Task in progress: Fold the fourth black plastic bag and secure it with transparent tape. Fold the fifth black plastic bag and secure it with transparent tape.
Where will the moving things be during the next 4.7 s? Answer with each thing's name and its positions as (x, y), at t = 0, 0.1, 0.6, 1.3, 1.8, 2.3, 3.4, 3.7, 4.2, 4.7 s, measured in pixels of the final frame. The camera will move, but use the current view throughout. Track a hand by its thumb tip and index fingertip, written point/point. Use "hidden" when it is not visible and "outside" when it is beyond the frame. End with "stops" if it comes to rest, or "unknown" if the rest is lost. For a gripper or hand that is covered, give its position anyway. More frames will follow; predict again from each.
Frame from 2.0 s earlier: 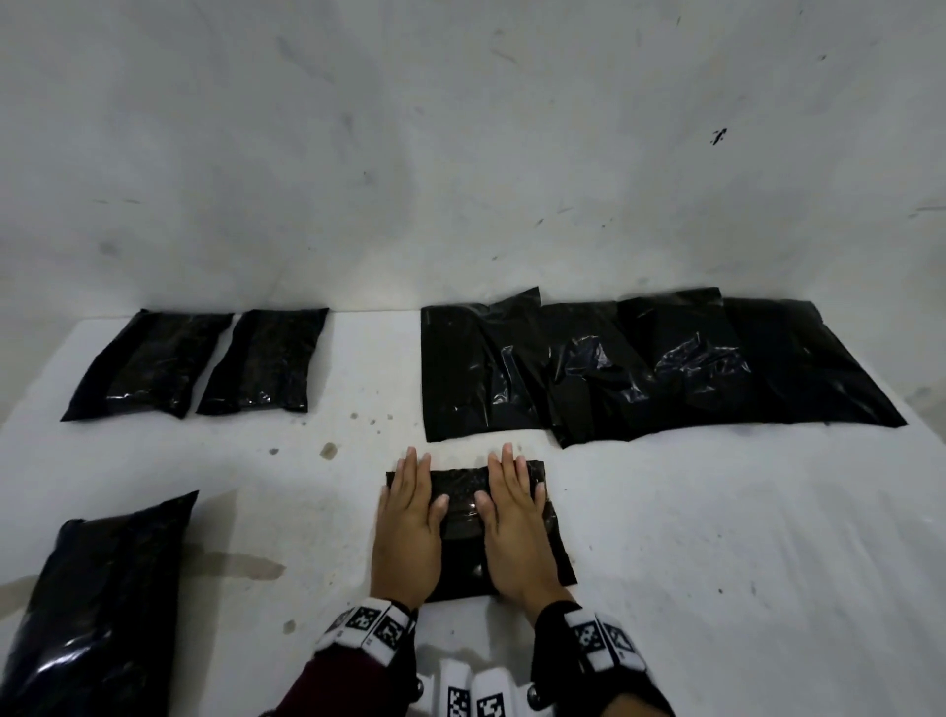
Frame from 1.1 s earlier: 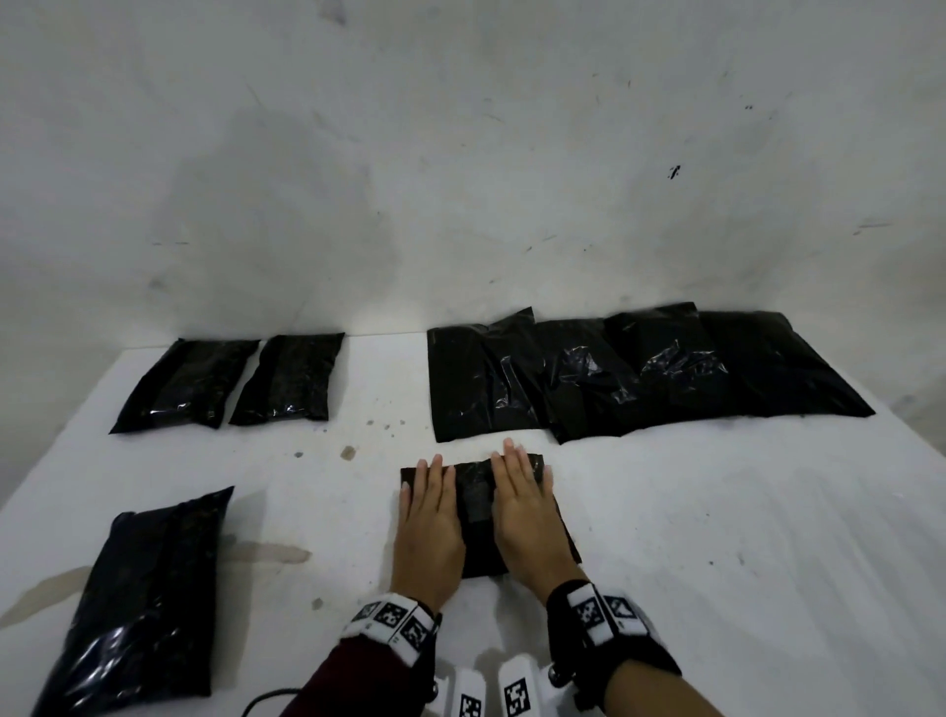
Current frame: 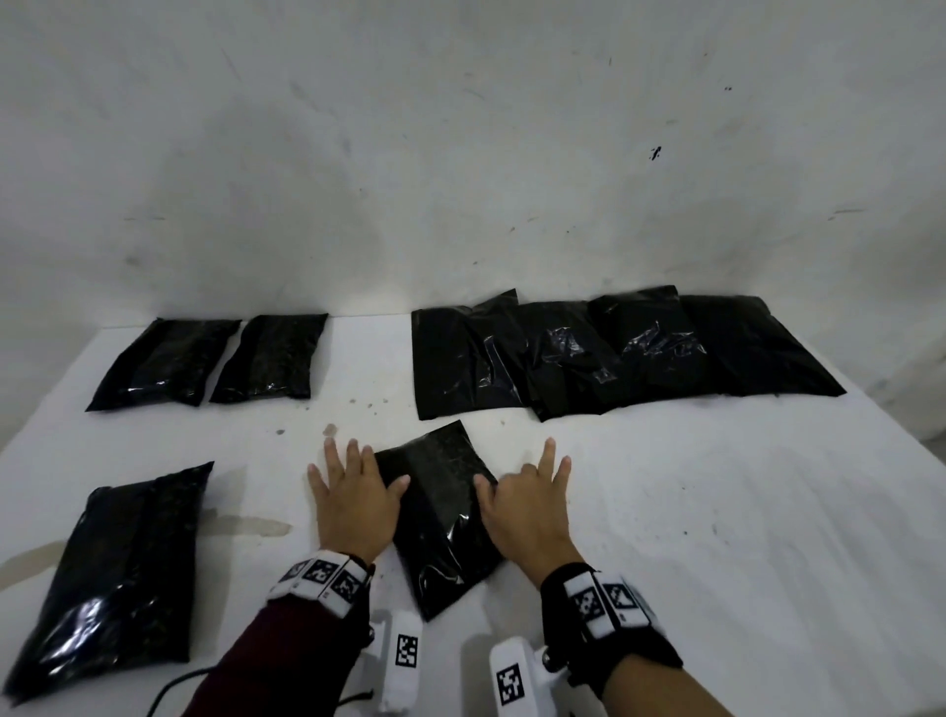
black plastic bag: (440, 514) (442, 517) (434, 516) (438, 514) (387, 396) (365, 344) (365, 353) stops
left hand: (410, 466)/(371, 438) (417, 470)/(389, 444) (433, 496)/(405, 452) (427, 513)/(388, 495) (387, 414)/(336, 364) (365, 359)/(349, 325) (438, 418)/(421, 396) (439, 404)/(423, 414) (438, 400)/(420, 400) (429, 397)/(421, 391)
right hand: (480, 463)/(503, 483) (472, 451)/(474, 451) (444, 475)/(466, 437) (467, 495)/(473, 477) (420, 418)/(421, 364) (387, 364)/(391, 319) (509, 427)/(502, 403) (512, 432)/(503, 409) (508, 443)/(506, 411) (507, 407)/(523, 389)

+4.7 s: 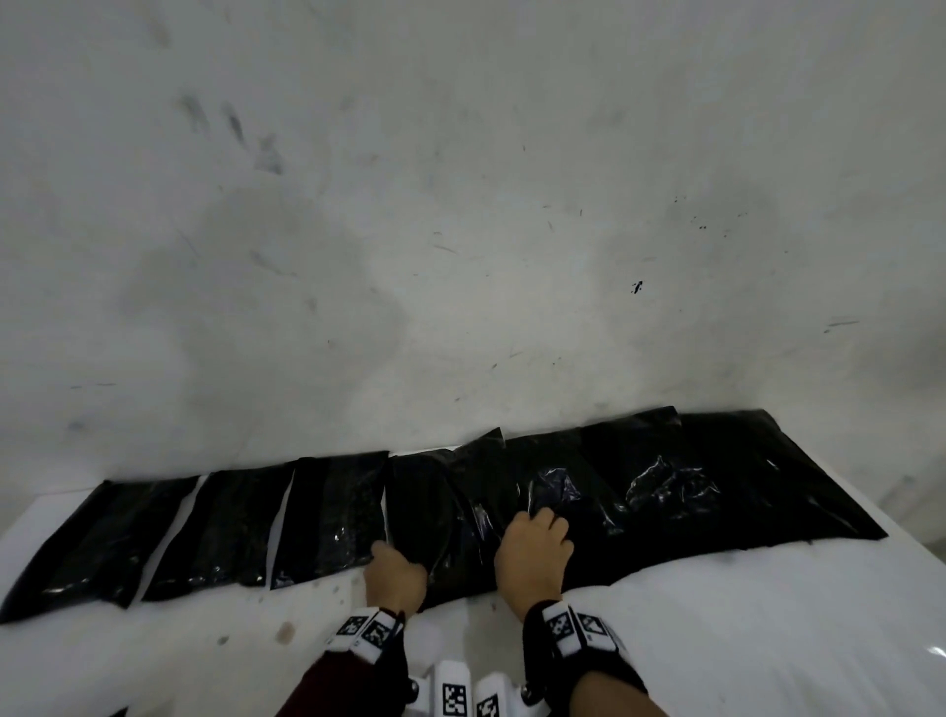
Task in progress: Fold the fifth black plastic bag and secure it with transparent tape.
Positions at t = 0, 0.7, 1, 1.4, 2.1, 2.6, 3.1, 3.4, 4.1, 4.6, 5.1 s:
black plastic bag: (446, 520) (455, 459) (447, 490) (461, 537) (474, 603) outside (468, 705) outside outside outside outside
left hand: (406, 574)/(396, 563) (407, 436)/(406, 403) (377, 432)/(384, 435) (360, 477)/(362, 461) (372, 680)/(382, 664) outside outside outside outside outside outside
right hand: (497, 586)/(515, 560) (501, 424)/(509, 415) (535, 440)/(541, 441) (562, 465)/(598, 483) (577, 651)/(581, 641) outside outside outside outside outside outside

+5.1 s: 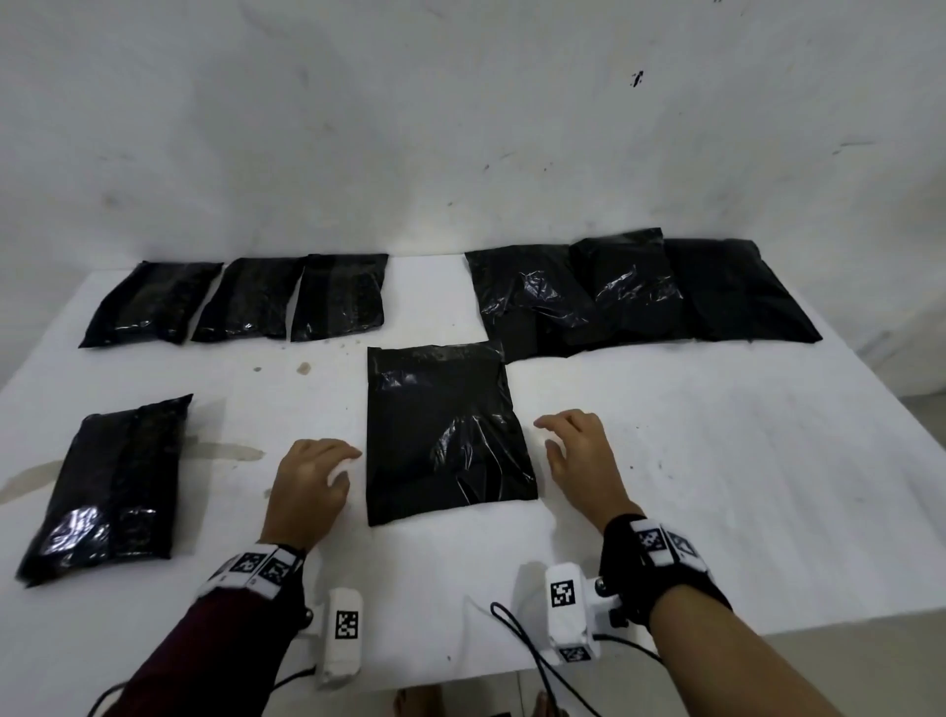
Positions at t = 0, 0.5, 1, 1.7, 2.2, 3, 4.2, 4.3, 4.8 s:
black plastic bag: (445, 430) (445, 429) (444, 416) (436, 402) (435, 408) (437, 409) (434, 415) (438, 422) (450, 429)
left hand: (341, 476)/(355, 461) (367, 463)/(372, 468) (358, 455)/(367, 458) (354, 424)/(357, 436) (357, 413)/(361, 436) (437, 418)/(424, 399) (438, 435)/(380, 410) (442, 443)/(383, 413) (495, 428)/(438, 395)
right hand: (554, 452)/(536, 431) (537, 464)/(520, 447) (533, 447)/(524, 443) (519, 401)/(521, 414) (514, 388)/(515, 409) (516, 396)/(518, 407) (447, 426)/(489, 379) (451, 430)/(493, 384) (543, 411)/(556, 387)

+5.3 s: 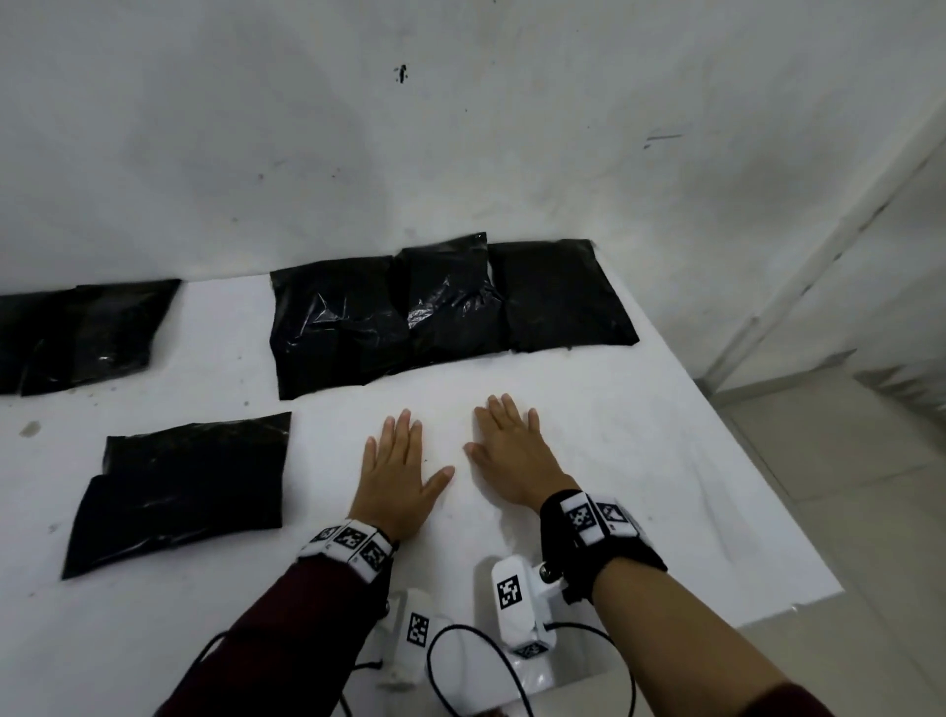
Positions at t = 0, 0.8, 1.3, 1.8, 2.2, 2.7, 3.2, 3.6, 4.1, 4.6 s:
strip of transparent tape: hidden hidden hidden hidden hidden hidden (509, 452) (523, 493) (539, 480) (560, 475)
left hand: (451, 471)/(416, 417) (445, 462)/(417, 415) (445, 461)/(417, 414) (445, 460)/(418, 415) (445, 462)/(418, 415) (445, 462)/(418, 415) (447, 469)/(419, 419) (503, 502)/(478, 459) (513, 521)/(518, 522) (534, 562)/(552, 552)
right hand: (472, 443)/(481, 407) (481, 405)/(482, 397) (496, 393)/(484, 387) (496, 398)/(483, 391) (476, 404)/(472, 395) (498, 401)/(479, 404) (529, 416)/(504, 424) (537, 419)/(519, 436) (549, 399)/(545, 419) (566, 359)/(565, 379)

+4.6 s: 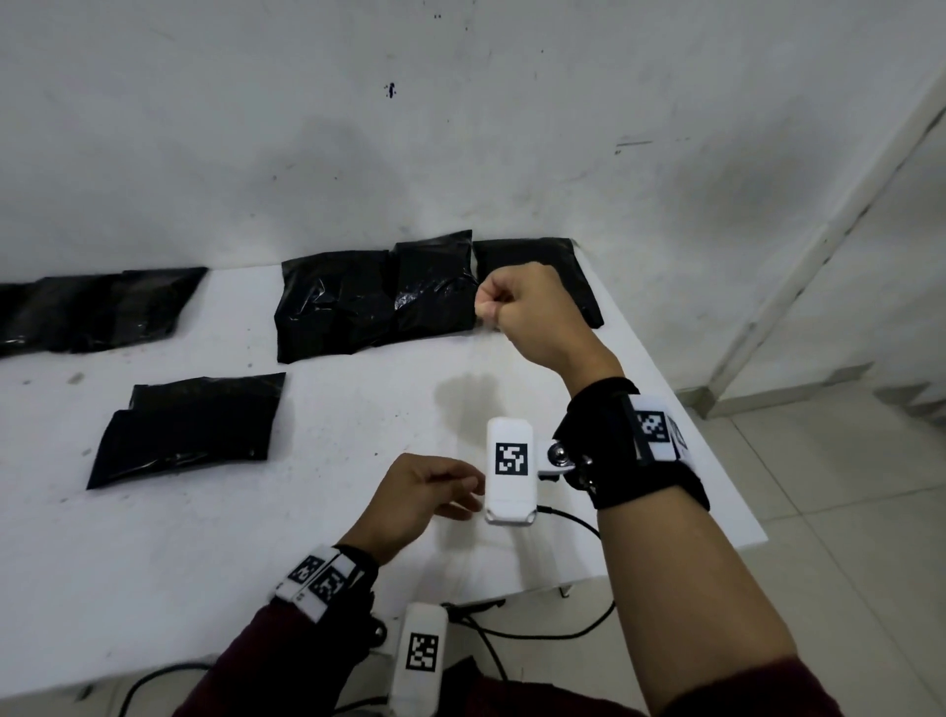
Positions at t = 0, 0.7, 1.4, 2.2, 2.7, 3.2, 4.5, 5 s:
strip of transparent tape: (486, 407) (482, 394) (484, 440) (427, 395) (384, 358) (279, 238) (189, 381) (201, 403)
left hand: (466, 486)/(485, 480) (473, 529)/(478, 510) (466, 597)/(480, 590) (328, 518)/(344, 498) (198, 469)/(216, 457) (264, 303)/(286, 277) (70, 413)/(72, 408) (86, 416)/(75, 420)
right hand: (489, 305)/(483, 318) (482, 282)/(471, 295) (500, 290)/(488, 306) (505, 293)/(512, 302) (462, 239)/(463, 249) (267, 160)/(241, 161) (319, 349)/(308, 349) (323, 374)/(321, 383)

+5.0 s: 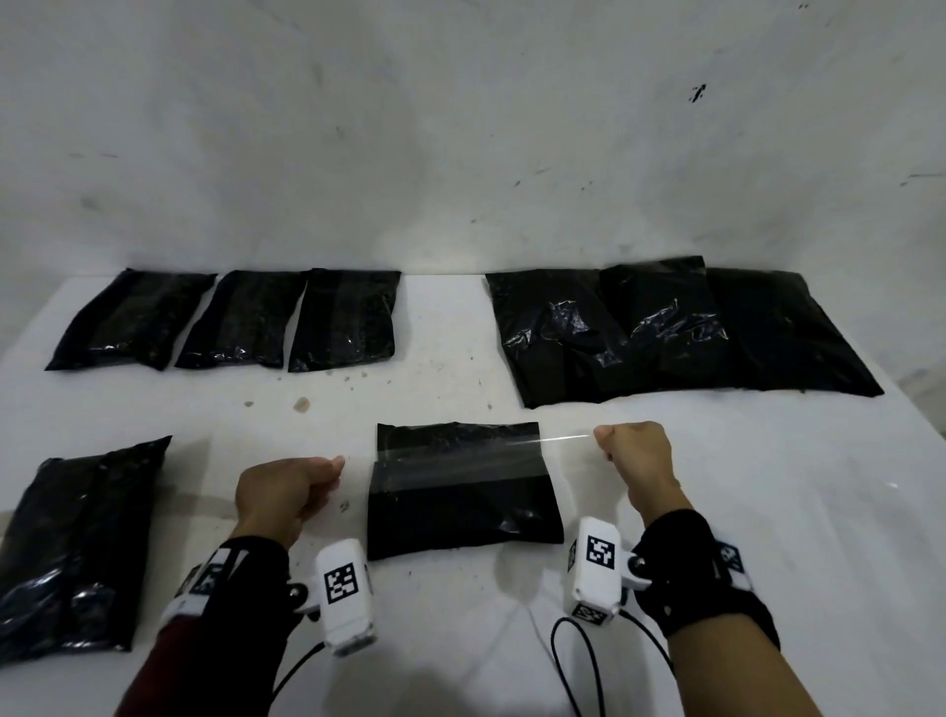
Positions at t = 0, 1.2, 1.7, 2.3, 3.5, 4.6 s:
black plastic bag: (463, 488) (466, 483) (479, 479) (492, 489) (482, 503) (480, 507)
strip of transparent tape: (467, 460) (476, 468) (517, 463) (520, 469) (493, 476) (450, 485)
left hand: (341, 462)/(331, 468) (516, 470)/(500, 454) (538, 420)/(529, 419) (544, 422)/(553, 425) (527, 429)/(543, 441) (367, 466)/(373, 472)
right hand: (598, 437)/(600, 448) (602, 459)/(589, 459) (601, 452)/(594, 449) (593, 437)/(585, 443) (507, 476)/(500, 485) (518, 438)/(544, 433)

